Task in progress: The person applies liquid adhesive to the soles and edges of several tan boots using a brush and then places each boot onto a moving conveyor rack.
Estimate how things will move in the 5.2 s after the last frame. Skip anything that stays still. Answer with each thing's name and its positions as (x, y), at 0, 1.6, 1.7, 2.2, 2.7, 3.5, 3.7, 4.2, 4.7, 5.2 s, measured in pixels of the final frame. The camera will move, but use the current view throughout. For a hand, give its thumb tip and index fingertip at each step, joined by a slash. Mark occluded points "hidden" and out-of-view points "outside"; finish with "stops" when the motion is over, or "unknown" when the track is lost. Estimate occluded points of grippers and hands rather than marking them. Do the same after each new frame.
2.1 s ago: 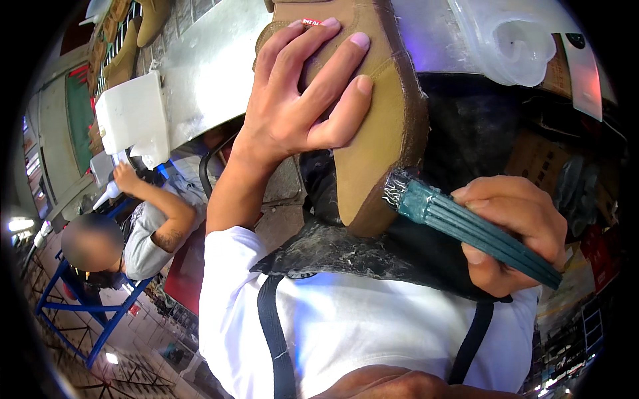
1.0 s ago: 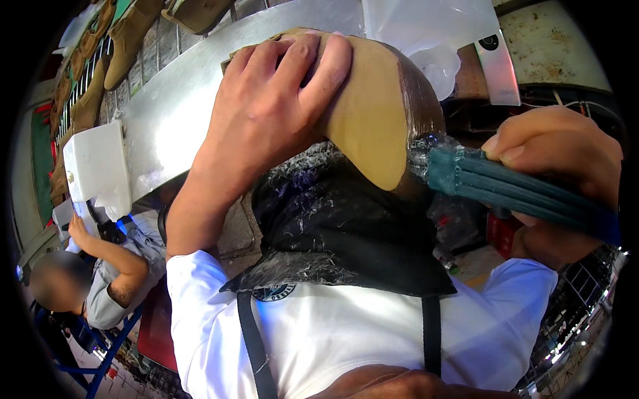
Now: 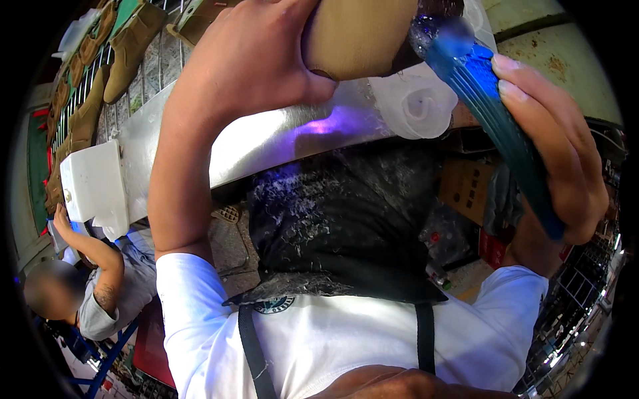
tan suede ankle boot: (359, 35) (251, 90) (258, 84) (255, 94) (250, 93) (246, 91) (249, 90) (246, 93) (209, 92) (191, 115)
teal glue brush: (494, 115) (392, 22) outside (378, 46) (358, 77) (337, 113) (344, 141) (352, 96) (464, 117) (439, 117)
left hand: (330, 82)/outside (258, 112)/(250, 54) (260, 115)/(249, 55) (263, 112)/(250, 57) (263, 105)/(249, 52) (262, 97)/(244, 52) (262, 105)/(248, 48) (251, 104)/(241, 54) (238, 160)/(218, 104) (240, 174)/(194, 137)
right hand: (504, 127)/(505, 81) (404, 71)/(371, 24) (422, 18)/outside (401, 63)/(350, 24) (375, 86)/(346, 57) (347, 118)/(329, 97) (351, 142)/(334, 125) (361, 104)/(348, 83) (487, 126)/(473, 95) (437, 121)/(438, 103)

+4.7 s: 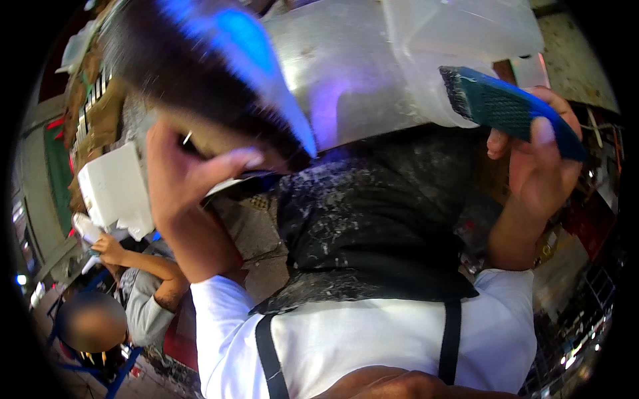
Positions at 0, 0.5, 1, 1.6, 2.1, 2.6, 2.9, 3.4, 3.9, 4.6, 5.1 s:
tan suede ankle boot: (210, 90) (196, 115) (273, 133) (301, 149) (292, 159) (289, 152) (289, 146) (305, 150) (308, 151) (287, 137) (279, 157)
teal glue brush: (511, 108) (479, 102) (459, 164) (444, 254) (452, 202) (444, 130) (430, 191) (456, 158) (451, 223) (448, 208) (492, 250)
left hand: (251, 162)/(223, 101) (258, 173)/(203, 138) (241, 159)/(214, 67) (278, 170)/(252, 51) (271, 186)/(235, 56) (270, 183)/(233, 57) (275, 168)/(231, 56) (285, 170)/(249, 50) (304, 161)/(256, 40) (252, 105)/(242, 51) (203, 103)/(243, 68)
right hand: (539, 123)/(521, 81) (477, 107)/(477, 86) (487, 145)/(473, 137) (456, 272)/(446, 231) (444, 225)/(445, 179) (442, 145)/(437, 101) (423, 217)/(419, 169) (459, 181)/(451, 133) (444, 246)/(448, 195) (449, 231)/(434, 169) (441, 296)/(428, 249)

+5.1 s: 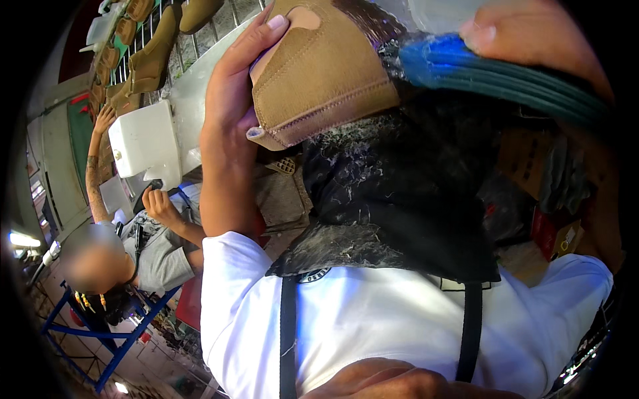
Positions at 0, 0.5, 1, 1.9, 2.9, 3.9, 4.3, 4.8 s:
tan suede ankle boot: (321, 75) (285, 55) (286, 76) (309, 99) (298, 108) (316, 120) (301, 111) (182, 51)
teal glue brush: (499, 78) (504, 10) (532, 11) hidden (535, 21) outside (419, 19) hidden
left hand: (264, 24)/(294, 7) (215, 45)/(248, 23) (237, 99)/(291, 78) (219, 102)/(258, 60) (304, 134)/(358, 129) (249, 120)/(280, 49) (249, 107)/(278, 40) (206, 72)/(179, 23)
right hand: (475, 137)/(451, 85) (475, 98)/(438, 51) (484, 59)/(440, 12) (518, 34)/outside (540, 53)/(515, 26) outside (432, 39)/(419, 17) unknown

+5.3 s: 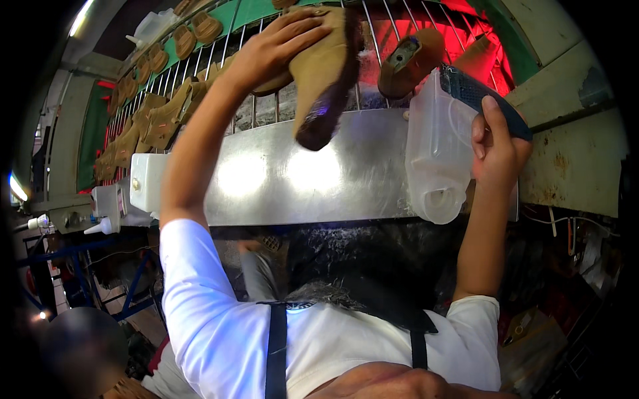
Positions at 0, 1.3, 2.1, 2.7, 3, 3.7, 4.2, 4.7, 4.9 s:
tan suede ankle boot: (324, 72) (367, 38) stops
teal glue brush: (485, 102) (481, 98) (511, 89) hidden hidden (513, 80) (499, 87) stops
left hand: (308, 49)/(329, 28) (348, 137)/(347, 126) (365, 123)/(358, 123) (378, 119)/(378, 114) (381, 116)/(378, 113) (365, 122)/(365, 116) (365, 123)/(360, 120) (251, 50)/(244, 44) (188, 36)/(177, 39)
right hand: (490, 96)/(487, 106) (489, 91)/(488, 113) (534, 101)/(527, 84) (530, 81)/(520, 105) (537, 92)/(519, 113) (531, 85)/(525, 78) (522, 82)/(509, 94) stops

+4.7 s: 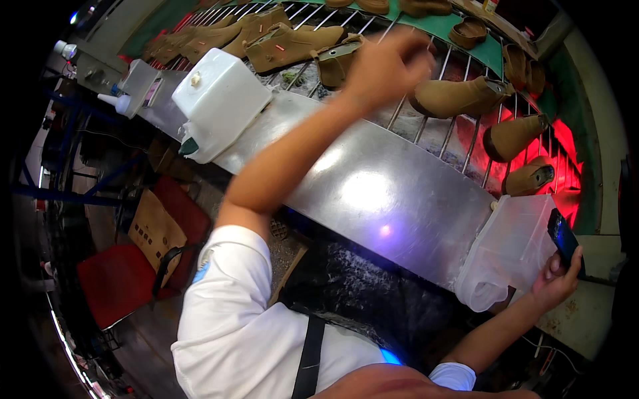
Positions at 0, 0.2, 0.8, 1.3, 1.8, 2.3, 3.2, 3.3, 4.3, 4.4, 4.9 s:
teal glue brush: (566, 242) (564, 240) (564, 239) (510, 311) (489, 291) (486, 290) (489, 302) (489, 302) (492, 294) stops
tan suede ankle boot: (290, 45) (290, 45) (290, 33) (439, 120) (452, 178) (449, 175) (431, 152) (430, 152) (450, 176) stops
left hand: (432, 62)/(426, 51) outside (326, 25)/outside (436, 144)/(446, 69) (435, 219)/(457, 141) (439, 212)/(463, 144) (414, 216)/(432, 161) (413, 216)/(431, 163) (410, 128)/(417, 152) (408, 111)/(417, 134) (411, 99)/(414, 125)
right hand: (583, 248)/(567, 253) (580, 248)/(566, 251) (578, 249)/(570, 242) (521, 310)/(523, 299) (488, 290)/(494, 282) (481, 289)/(490, 280) (487, 298)/(492, 291) (489, 299)/(492, 293) (496, 292)/(497, 287) stops

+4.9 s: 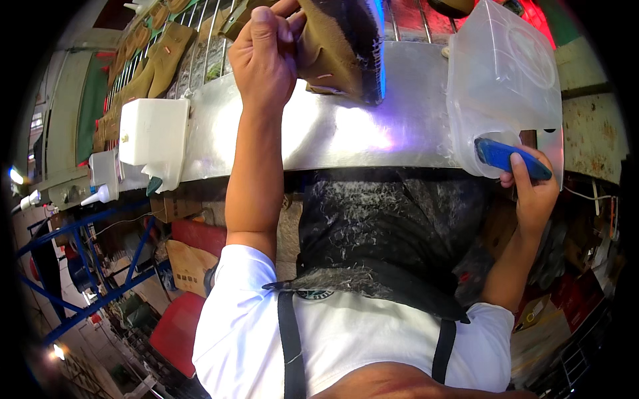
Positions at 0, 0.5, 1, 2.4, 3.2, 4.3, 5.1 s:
tan suede ankle boot: (341, 50) (347, 54) (343, 38) (344, 27) (343, 28) (345, 29) (350, 28)
left hand: (246, 19)/(273, 33) outside outside (268, 9)/(294, 9) (283, 14)/(293, 14) (284, 8)/(304, 15) (291, 6)/(302, 6)

